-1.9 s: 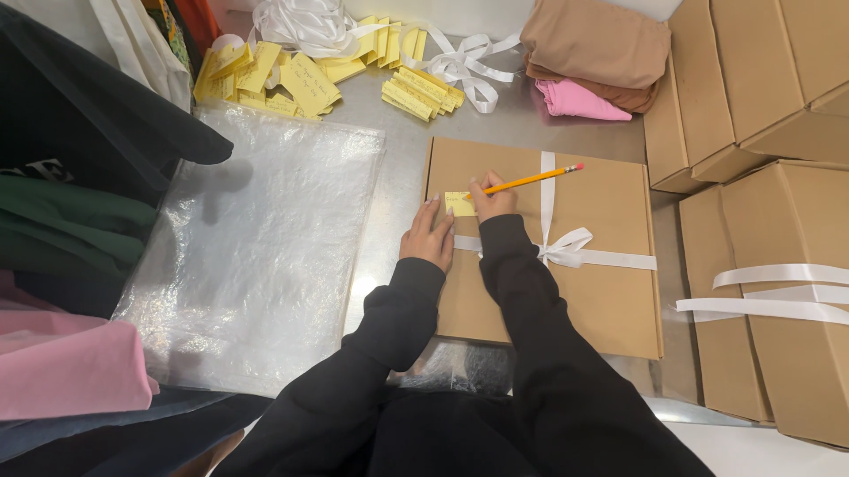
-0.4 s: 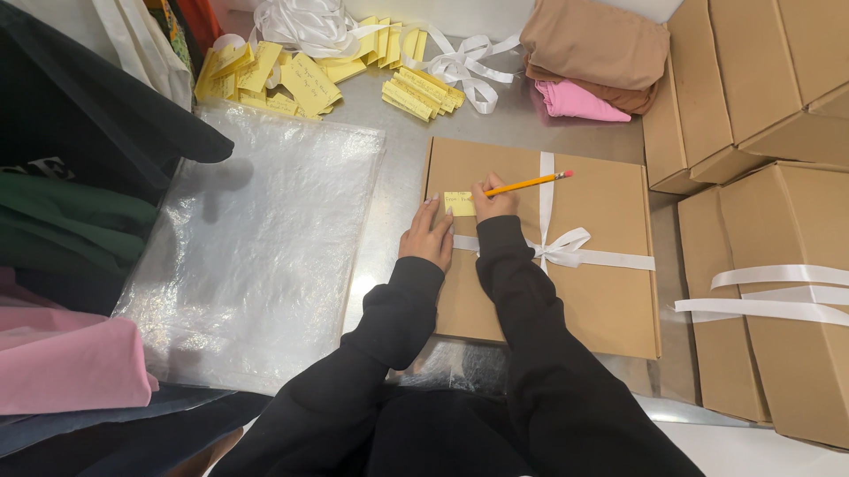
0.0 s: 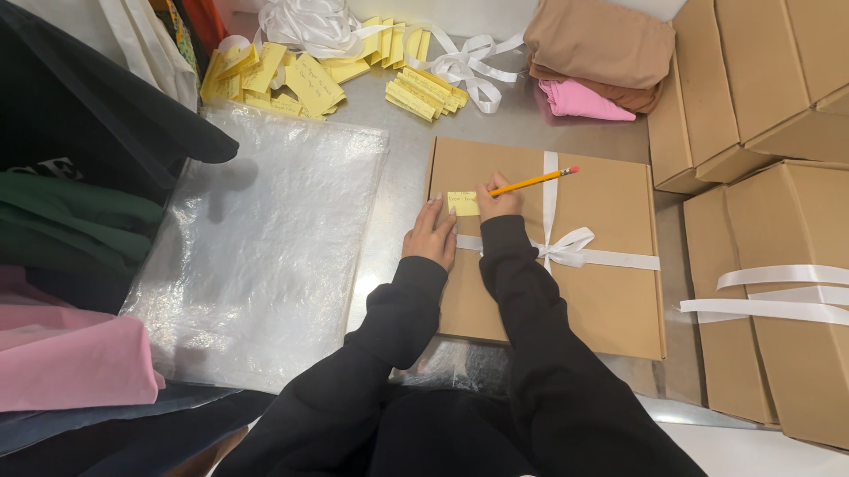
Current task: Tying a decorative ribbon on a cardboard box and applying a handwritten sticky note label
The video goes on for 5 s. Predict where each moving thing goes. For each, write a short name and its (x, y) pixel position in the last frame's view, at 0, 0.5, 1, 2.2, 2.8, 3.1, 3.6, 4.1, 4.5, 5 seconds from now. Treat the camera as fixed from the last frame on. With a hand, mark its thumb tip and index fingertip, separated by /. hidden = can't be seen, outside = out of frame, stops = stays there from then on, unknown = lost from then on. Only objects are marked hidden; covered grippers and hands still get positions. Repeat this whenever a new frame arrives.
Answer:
orange pencil: (531, 182) (536, 183) (548, 184) (543, 187) (543, 188) (547, 186) (550, 188) (565, 191) stops
right hand: (483, 188)/(491, 197) (486, 189)/(492, 199) (489, 183)/(496, 195) (495, 186)/(501, 198) (496, 190)/(501, 200) (498, 190)/(505, 200) (500, 192)/(506, 201) (509, 181)/(516, 194) (506, 185)/(510, 199) (510, 191)/(514, 201)

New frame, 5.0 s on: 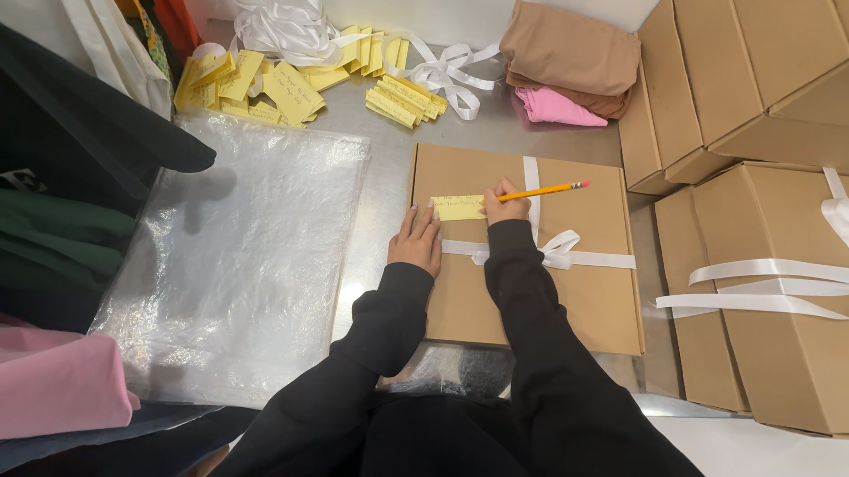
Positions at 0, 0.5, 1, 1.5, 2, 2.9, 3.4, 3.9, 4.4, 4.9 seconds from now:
orange pencil: (540, 191) (545, 191) (548, 194) (547, 190) (568, 206) (497, 189) (503, 189) (512, 188) stops
right hand: (490, 194)/(494, 204) (494, 195)/(496, 202) (499, 195)/(500, 202) (498, 196)/(500, 202) (514, 183)/(517, 198) (448, 198)/(457, 206) (451, 197)/(458, 206) (458, 196)/(465, 203) stops

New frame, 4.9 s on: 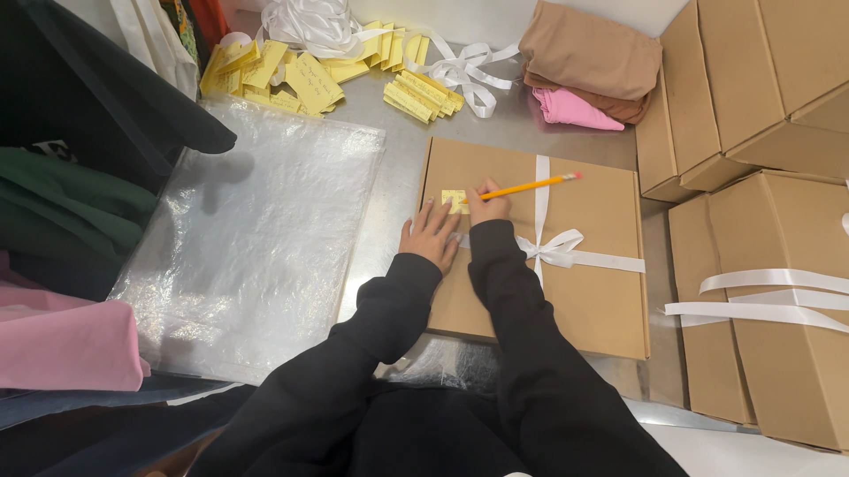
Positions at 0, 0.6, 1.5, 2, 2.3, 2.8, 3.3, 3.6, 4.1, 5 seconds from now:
orange pencil: (528, 186) (522, 187) (524, 188) (528, 190) (526, 192) (532, 188) (543, 189) (543, 191) (553, 189) (551, 189)
right hand: (471, 190)/(478, 197) (471, 196)/(478, 203) (474, 193)/(482, 202) (480, 195)/(486, 203) (481, 197)/(487, 205) (486, 197)/(492, 206) (488, 194)/(496, 202) (492, 195)/(500, 204) stops

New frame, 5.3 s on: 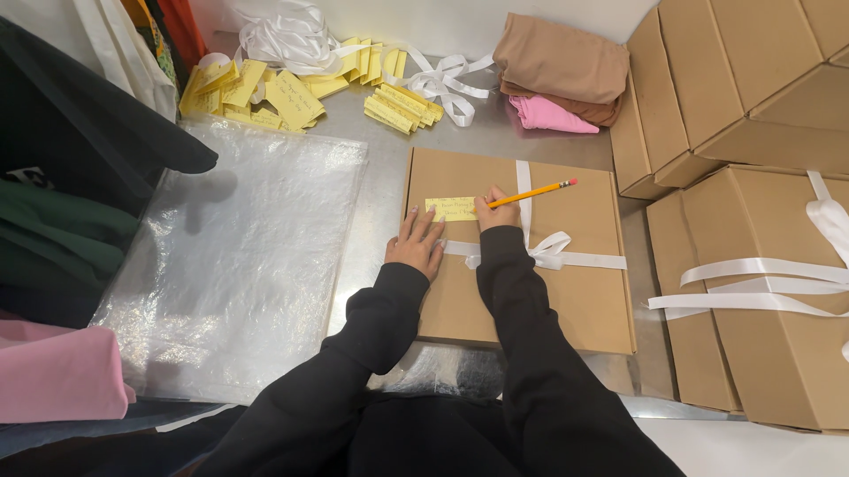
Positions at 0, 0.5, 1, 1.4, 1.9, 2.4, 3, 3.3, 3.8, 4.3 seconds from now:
orange pencil: (531, 193) (534, 193) (554, 210) (548, 200) (521, 159) (523, 164) (364, 121) (341, 111) (355, 103) (355, 103)
yellow handwritten note: (454, 209) (454, 209) (460, 209) (456, 201) (457, 203) (458, 198) (315, 158) (293, 163) (347, 147) (538, 186)
left hand: (442, 245)/(443, 225) (442, 244)/(443, 226) (432, 219)/(431, 207) (438, 205)/(421, 195) (429, 185)/(419, 190) (448, 190)/(434, 196) (289, 167)/(275, 175) (267, 169)/(253, 176) (324, 148)/(310, 149) (480, 189)/(472, 181)
right hand: (481, 200)/(487, 209) (483, 203)/(490, 210) (501, 190)/(508, 203) (497, 176)/(502, 190) (473, 150)/(481, 163) (474, 153)/(482, 169) (368, 134)/(374, 134) (358, 122)/(356, 119) (362, 112)/(364, 112) (563, 187)/(571, 182)

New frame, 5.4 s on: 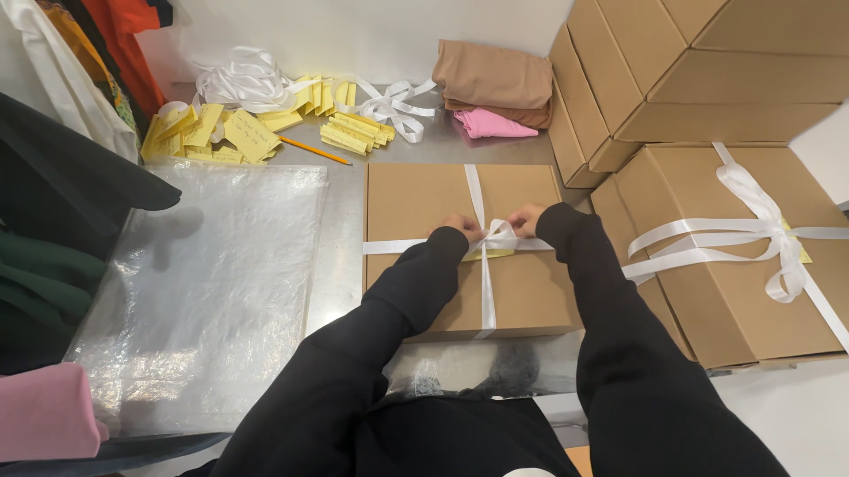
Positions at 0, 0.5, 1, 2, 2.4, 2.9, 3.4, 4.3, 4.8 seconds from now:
yellow handwritten note: (491, 252) (483, 238) (477, 235) (484, 236) (475, 229) (481, 228) outside stops
cardboard box with white ribbon bow: (475, 246) (475, 246) (475, 246) (475, 246) (475, 246) (475, 246) (475, 246) (487, 222) (698, 227)
left hand: (486, 235)/(482, 235) (457, 236)/(455, 234) (444, 241)/(442, 239) (453, 243)/(452, 229) (479, 262)/(473, 232) (491, 264)/(482, 234) (416, 234)/(408, 223) (370, 237)/(384, 246) (448, 245)/(472, 249)
right hand: (513, 233)/(508, 235) (512, 237)/(504, 229) (513, 237)/(505, 228) (517, 237)/(515, 221) (477, 242)/(481, 221) (482, 248)/(483, 232) (535, 236)/(550, 212) (601, 242)/(584, 244) outside/(838, 327)

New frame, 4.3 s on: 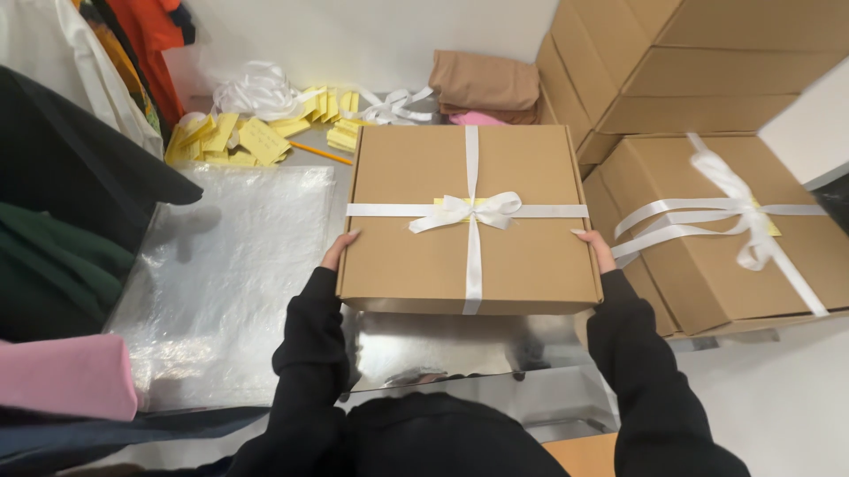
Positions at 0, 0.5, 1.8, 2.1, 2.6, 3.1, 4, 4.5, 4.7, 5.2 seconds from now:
cardboard box with white ribbon bow: (468, 213) (671, 215) outside (801, 192) (832, 191) (798, 185) stops
left hand: (361, 227)/(375, 239) (432, 234)/(455, 239) (731, 226)/(673, 209) (700, 214)/(653, 200) (753, 250)/(683, 226) (643, 243)/(618, 222) (440, 348)/(445, 338) (420, 373)/(428, 364) (408, 378)/(416, 367) (340, 373)/(347, 362)
right hand: (574, 229)/(561, 233) (808, 314)/(787, 296) outside (831, 280)/(813, 318) (819, 279)/outside (846, 318)/outside (708, 342)/(691, 332) (640, 333)/(627, 325) (621, 331)/(607, 322) (514, 295)/(505, 290)

